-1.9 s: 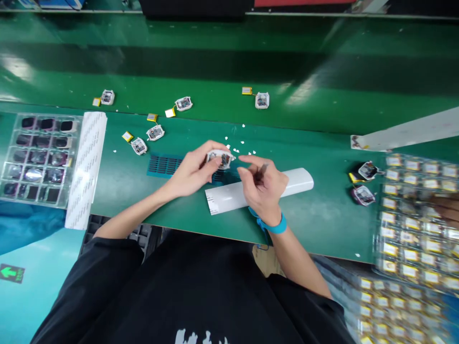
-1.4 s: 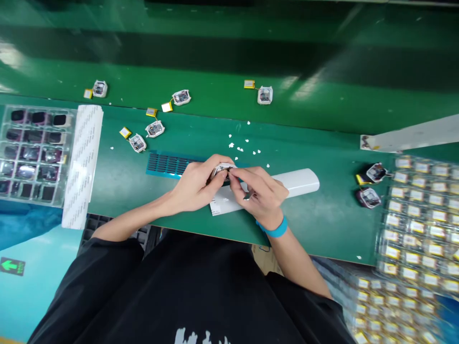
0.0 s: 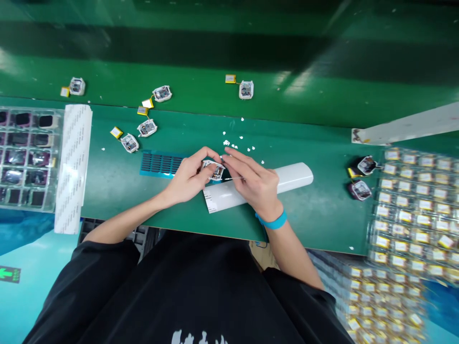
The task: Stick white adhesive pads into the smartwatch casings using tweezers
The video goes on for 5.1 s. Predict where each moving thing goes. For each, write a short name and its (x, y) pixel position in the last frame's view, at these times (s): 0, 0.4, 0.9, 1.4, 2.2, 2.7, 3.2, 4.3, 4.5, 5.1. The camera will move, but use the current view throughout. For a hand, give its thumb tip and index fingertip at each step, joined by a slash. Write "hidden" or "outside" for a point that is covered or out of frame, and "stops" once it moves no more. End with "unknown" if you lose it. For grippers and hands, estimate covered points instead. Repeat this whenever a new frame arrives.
metal tweezers: (227, 179) (223, 183) (261, 171) (262, 196) (256, 199) (249, 203) (249, 204) (245, 171) (246, 170) (272, 158)
white smartwatch casing with battery: (213, 171) (214, 170) (217, 180) (204, 219) (202, 213) (214, 208) (212, 209) (215, 183) (214, 180) (200, 145)
left hand: (218, 164)/(220, 165) (217, 168)/(217, 166) (224, 181)/(225, 173) (204, 220)/(210, 222) (203, 217)/(209, 214) (218, 218)/(223, 195) (217, 218)/(223, 198) (212, 183)/(221, 180) (210, 181)/(220, 179) (216, 185)/(222, 187)
right hand: (230, 164)/(220, 156) (232, 170)/(215, 162) (222, 175)/(219, 173) (255, 183)/(232, 193) (250, 191)/(233, 199) (240, 196)/(225, 202) (235, 197)/(221, 203) (235, 169)/(224, 168) (234, 170)/(224, 168) (246, 154)/(233, 148)

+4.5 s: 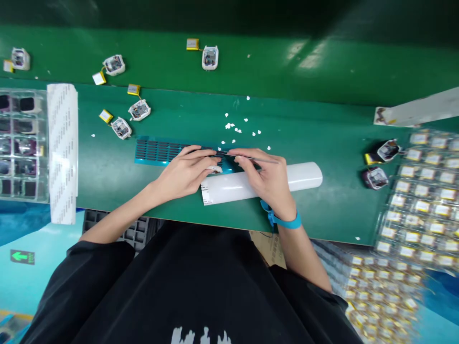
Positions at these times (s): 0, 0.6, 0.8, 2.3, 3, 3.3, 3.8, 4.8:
metal tweezers: (249, 157) (280, 142) (284, 138) (238, 174) (232, 174) (232, 173) (265, 151) (229, 178)
white smartwatch casing with battery: (213, 168) (195, 127) (184, 102) (199, 132) (155, 52) (146, 50) (109, 40) (109, 40)
white smartwatch casing with battery: (210, 58) (210, 58) (210, 58) (210, 58) (210, 58) (174, 54) (222, 125) (213, 150)
left hand: (210, 169)/(220, 167) (216, 174)/(222, 176) (187, 111)/(197, 120) (211, 134)/(197, 135) (167, 54)/(158, 47) (175, 75)/(169, 53) (227, 126)/(213, 119) (216, 150)/(227, 137)
right hand: (236, 156)/(225, 154) (249, 138)/(235, 131) (263, 133)/(249, 117) (218, 163)/(204, 154) (217, 160)/(207, 153) (218, 159)/(207, 150) (254, 146)/(235, 137) (224, 153)/(219, 149)

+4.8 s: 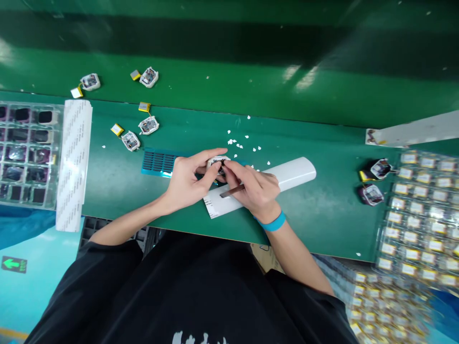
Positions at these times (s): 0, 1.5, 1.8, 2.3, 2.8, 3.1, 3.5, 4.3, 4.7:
metal tweezers: (232, 191) (232, 170) (228, 176) (226, 184) (243, 161) (257, 160) (251, 177) (238, 196) (239, 194)
white adhesive pad sheet: (261, 186) (261, 186) (261, 186) (261, 186) (261, 186) (261, 186) (260, 182) (261, 197) (261, 198)
white smartwatch casing with battery: (218, 166) (221, 175) (221, 174) (219, 174) (225, 180) (236, 185) (214, 224) (203, 208) (202, 210)
left hand: (220, 165)/(230, 153) (225, 170)/(227, 162) (225, 169)/(220, 163) (224, 172)/(217, 167) (236, 177)/(217, 173) (234, 181)/(229, 168) (214, 225)/(223, 226) (201, 211)/(206, 210) (201, 210)/(207, 208)
right hand: (227, 168)/(223, 164) (238, 162)/(225, 148) (238, 165)/(221, 159) (236, 173)/(219, 164) (224, 166)/(224, 172) (235, 164)/(230, 172) (248, 163)/(231, 191) (228, 192)/(222, 203) (227, 192)/(222, 201)

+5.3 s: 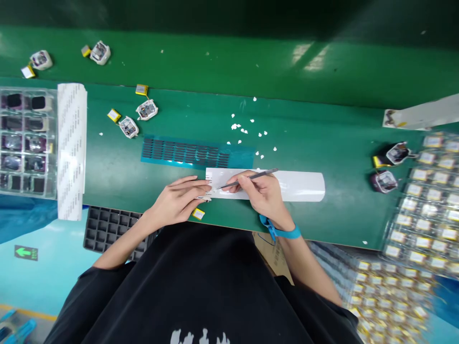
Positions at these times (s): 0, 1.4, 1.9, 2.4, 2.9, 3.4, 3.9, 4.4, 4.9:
metal tweezers: (247, 179) (268, 174) (307, 182) (254, 155) (250, 156) (289, 157) (258, 170) (240, 188) (243, 182)
white adhesive pad sheet: (265, 184) (271, 176) stops
white smartwatch casing with battery: (204, 197) (219, 191) (215, 186) (217, 176) (216, 173) (221, 182) (218, 133) (209, 130) (211, 127)
left hand: (204, 200)/(208, 198) (224, 204)/(232, 182) (216, 185)/(223, 178) (214, 170)/(223, 163) (212, 169)/(221, 167) (219, 179)/(225, 182) (210, 131)/(210, 137) (211, 137)/(196, 141) (212, 135)/(204, 136)
right hand: (237, 176)/(226, 187) (250, 169)/(231, 184) (272, 171)/(246, 173) (241, 156)/(232, 160) (244, 154)/(235, 163) (274, 147)/(262, 134) (243, 157)/(235, 145) (225, 163)/(214, 162) (227, 166)/(216, 152)

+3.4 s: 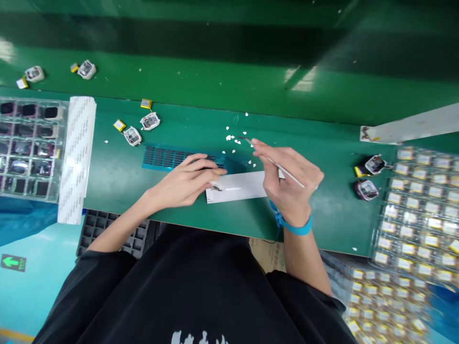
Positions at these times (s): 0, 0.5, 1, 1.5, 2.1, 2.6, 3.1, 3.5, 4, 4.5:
metal tweezers: (275, 164) (248, 175) (233, 193) (236, 186) (236, 181) (241, 177) (240, 174) (254, 172) (252, 169) (251, 174)
white smartwatch casing with battery: (215, 185) (212, 142) (204, 139) (206, 137) (196, 90) (182, 75) stops
white smartwatch casing with battery: (150, 121) (150, 121) (150, 121) (150, 121) (150, 121) (145, 121) (155, 102) (209, 143) (212, 154) (210, 158)
left hand: (214, 184)/(220, 187) (206, 140)/(206, 146) (207, 145)/(193, 148) (208, 143)/(201, 145) (192, 93)/(188, 79) (147, 130)/(142, 122) (159, 89)/(151, 85) (217, 142)/(217, 136) (214, 149)/(224, 148) (213, 151)/(222, 154)
right hand: (263, 155)/(251, 144) (236, 164)/(227, 153) (220, 169)/(210, 168) (221, 171)/(211, 158) (228, 169)/(215, 158) (233, 168)/(221, 157) (235, 165)/(222, 156) (242, 165)/(236, 153) (237, 164)/(227, 153) (237, 167)/(225, 160)

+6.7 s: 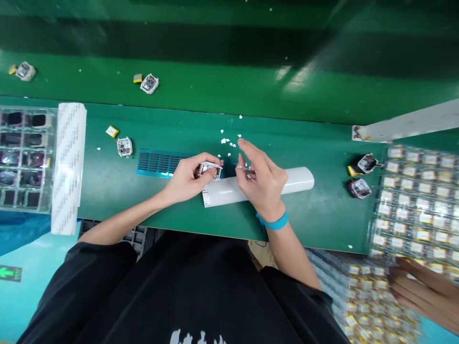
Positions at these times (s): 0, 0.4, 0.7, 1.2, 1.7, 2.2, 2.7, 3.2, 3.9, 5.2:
metal tweezers: (246, 169) (231, 188) (224, 192) (220, 193) (243, 173) (243, 173) (240, 184) (237, 183) (246, 180) (252, 198)
white smartwatch casing with battery: (210, 170) (208, 171) (210, 171) (212, 174) (213, 176) (218, 175) (198, 201) (197, 197) (195, 194) (210, 198)
left hand: (216, 169)/(220, 167) (214, 172)/(210, 166) (216, 170)/(209, 168) (214, 169)/(212, 172) (215, 173)/(213, 176) (224, 172)/(222, 169) (197, 201)/(205, 198) (196, 197)/(202, 195) (197, 195)/(201, 191) (207, 201)/(219, 188)
right hand: (242, 160)/(232, 143) (229, 168)/(218, 163) (229, 172)/(215, 162) (229, 174)/(212, 167) (219, 169)/(214, 170) (241, 159)/(223, 171) (227, 181)/(222, 187) (228, 180)/(220, 185) (240, 175)/(229, 187) (238, 194)/(220, 194)

